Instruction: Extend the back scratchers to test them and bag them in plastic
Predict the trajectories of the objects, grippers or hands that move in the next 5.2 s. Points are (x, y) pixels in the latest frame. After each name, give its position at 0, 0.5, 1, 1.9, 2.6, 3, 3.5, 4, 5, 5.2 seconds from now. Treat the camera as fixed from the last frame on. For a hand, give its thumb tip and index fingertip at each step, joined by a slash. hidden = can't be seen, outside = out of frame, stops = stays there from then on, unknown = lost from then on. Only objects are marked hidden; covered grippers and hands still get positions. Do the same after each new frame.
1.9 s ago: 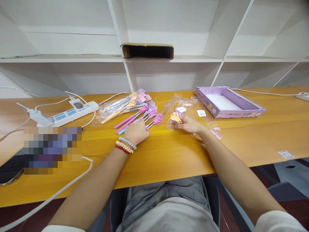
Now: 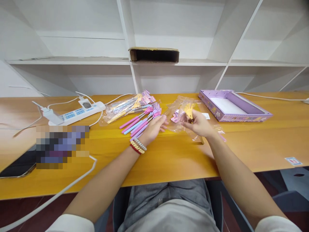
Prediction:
yellow back scratcher: (195, 126) (184, 136) (188, 132) (191, 127) (194, 124) (192, 128) (188, 130) (182, 135) stops
clear plastic bag: (177, 119) (162, 126) (162, 117) (153, 119) (159, 113) (162, 115) (153, 115) (149, 113) stops
left hand: (165, 118)/(168, 121) (161, 123)/(159, 117) (156, 116)/(154, 117) (160, 122)/(159, 121) (161, 117)/(163, 121) (166, 120)/(167, 116) (158, 115)/(153, 116) (156, 113)/(153, 113) (156, 114)/(152, 114) (160, 116)/(155, 117)
right hand: (183, 123)/(186, 121) (171, 139)/(171, 135) (172, 133)/(173, 125) (174, 130)/(178, 117) (182, 119)/(190, 119) (182, 121)/(191, 119) (179, 122)/(179, 120) (172, 129)/(173, 131) stops

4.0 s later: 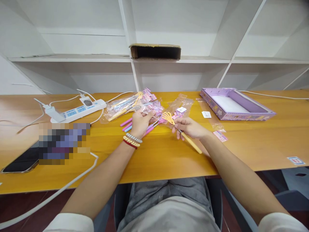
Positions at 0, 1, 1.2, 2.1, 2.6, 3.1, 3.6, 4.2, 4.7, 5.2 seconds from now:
yellow back scratcher: (182, 133) (185, 132) (184, 133) (174, 130) (166, 122) (162, 121) (164, 118) (165, 116) stops
clear plastic bag: (150, 111) (149, 110) (149, 111) (146, 110) (137, 109) (130, 107) (132, 109) (135, 109) (129, 108) (129, 108)
left hand: (157, 111)/(153, 111) (157, 112)/(153, 112) (160, 114)/(156, 115) (159, 112)/(156, 111) (152, 108)/(150, 111) (144, 104)/(142, 107) (145, 104)/(146, 107) (145, 104)/(147, 108) (137, 101)/(139, 105) (140, 103)/(141, 106)
right hand: (173, 127)/(174, 129) (175, 125)/(173, 126) (175, 126)/(173, 127) (171, 133)/(171, 132) (172, 129)/(171, 123) (171, 128)/(172, 126) (175, 124)/(176, 122) (175, 123)/(177, 122) (175, 124)/(179, 122) (178, 123)/(182, 122)

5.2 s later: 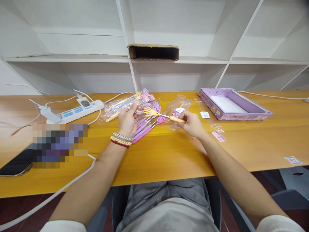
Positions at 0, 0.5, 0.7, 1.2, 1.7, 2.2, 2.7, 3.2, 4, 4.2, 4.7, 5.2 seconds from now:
yellow back scratcher: (165, 117) (166, 116) (166, 117) (163, 116) (159, 117) (158, 117) (156, 118) (157, 119) (148, 124) (149, 124) (149, 122) (153, 119)
clear plastic bag: (127, 108) (129, 109) (131, 109) (135, 109) (138, 111) (135, 111) (136, 112) (136, 109) (132, 109) (132, 108) (135, 110) (144, 110)
left hand: (137, 103)/(139, 107) (143, 105)/(143, 109) (146, 107)/(147, 110) (153, 111)/(152, 112) (160, 117)/(156, 116) (148, 108)/(149, 112) (150, 110)/(145, 107) (145, 107)/(147, 111) (139, 104)/(137, 107) (140, 104)/(137, 107) (140, 104)/(135, 103) (153, 111)/(149, 107)
right hand: (176, 124)/(180, 122) (178, 122)/(180, 122) (177, 123)/(180, 123) (172, 125)/(179, 124) (170, 126)/(174, 125) (170, 126)/(173, 125) (169, 129)/(172, 128) (170, 130)/(171, 128) (171, 144)/(163, 126) (168, 148)/(161, 121) (166, 143)/(163, 116) (165, 142)/(164, 114)

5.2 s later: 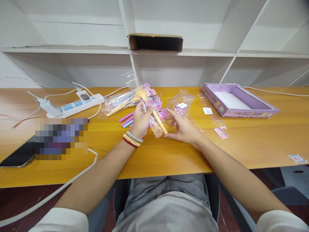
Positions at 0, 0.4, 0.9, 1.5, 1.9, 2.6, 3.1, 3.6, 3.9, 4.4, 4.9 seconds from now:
yellow back scratcher: (154, 113) (157, 111) (162, 103) (160, 113) (164, 121) (158, 115) (167, 110) (168, 114) stops
clear plastic bag: (144, 104) (150, 97) (161, 100) (160, 115) (164, 125) (158, 117) (167, 110) (167, 113) stops
left hand: (154, 105)/(150, 101) (160, 109)/(157, 103) (169, 117)/(168, 114) (169, 120)/(164, 115) (172, 126)/(169, 123) (165, 116)/(163, 116) (160, 109)/(158, 109) (168, 117)/(164, 117) (165, 118)/(167, 120) (170, 122)/(170, 125) (170, 126)/(166, 122)
right hand: (166, 138)/(165, 109) (165, 138)/(165, 109) (165, 134)/(168, 108) (165, 137)/(163, 117) (165, 145)/(160, 121) (167, 135)/(166, 133) (172, 116)/(177, 121) (169, 125)/(173, 123) (169, 124)/(173, 124) (171, 125)/(174, 125) (168, 125)/(174, 122)

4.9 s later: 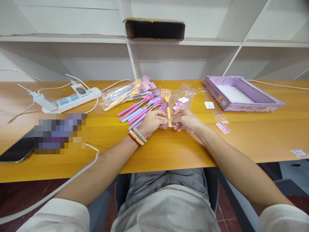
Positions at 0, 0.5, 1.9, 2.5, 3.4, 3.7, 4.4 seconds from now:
yellow back scratcher: (168, 111) (171, 100) (171, 104) (175, 118) (162, 152) (160, 150) (159, 149)
clear plastic bag: (167, 110) (171, 95) (171, 98) (174, 116) (161, 155) (159, 154) (157, 156)
left hand: (170, 121)/(166, 117) (171, 117)/(163, 107) (168, 125)/(168, 122) (173, 131)/(171, 132) (175, 132)/(168, 134) (173, 131)/(167, 132) (172, 131)/(156, 133)
right hand: (169, 120)/(174, 116) (170, 117)/(176, 120) (175, 125)/(174, 128) (172, 117)/(174, 120) (172, 118)/(173, 109) (174, 111)/(174, 113) (178, 111)/(178, 111)

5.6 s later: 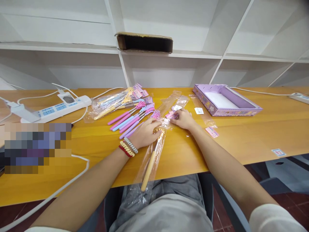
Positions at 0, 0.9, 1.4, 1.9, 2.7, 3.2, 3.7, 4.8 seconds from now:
small pink and white label card: (177, 108) (178, 110) (176, 113) (180, 113) stops
small pink and white label card: (199, 111) (199, 111) (199, 111) (197, 108) (191, 107) (184, 114) (181, 110) (183, 110)
left hand: (161, 131)/(164, 124) (160, 134)/(164, 121) (160, 134)/(163, 120) (161, 134)/(162, 119) (161, 134)/(163, 123) (161, 134)/(163, 123) (160, 130)/(159, 115) (159, 130)/(156, 114)
right hand: (170, 120)/(174, 116) (176, 116)/(177, 108) (176, 112)/(175, 112) (194, 108)/(196, 104) (191, 109)/(191, 107) (184, 115)/(184, 109) (185, 114)/(185, 109) (186, 108)/(183, 110)

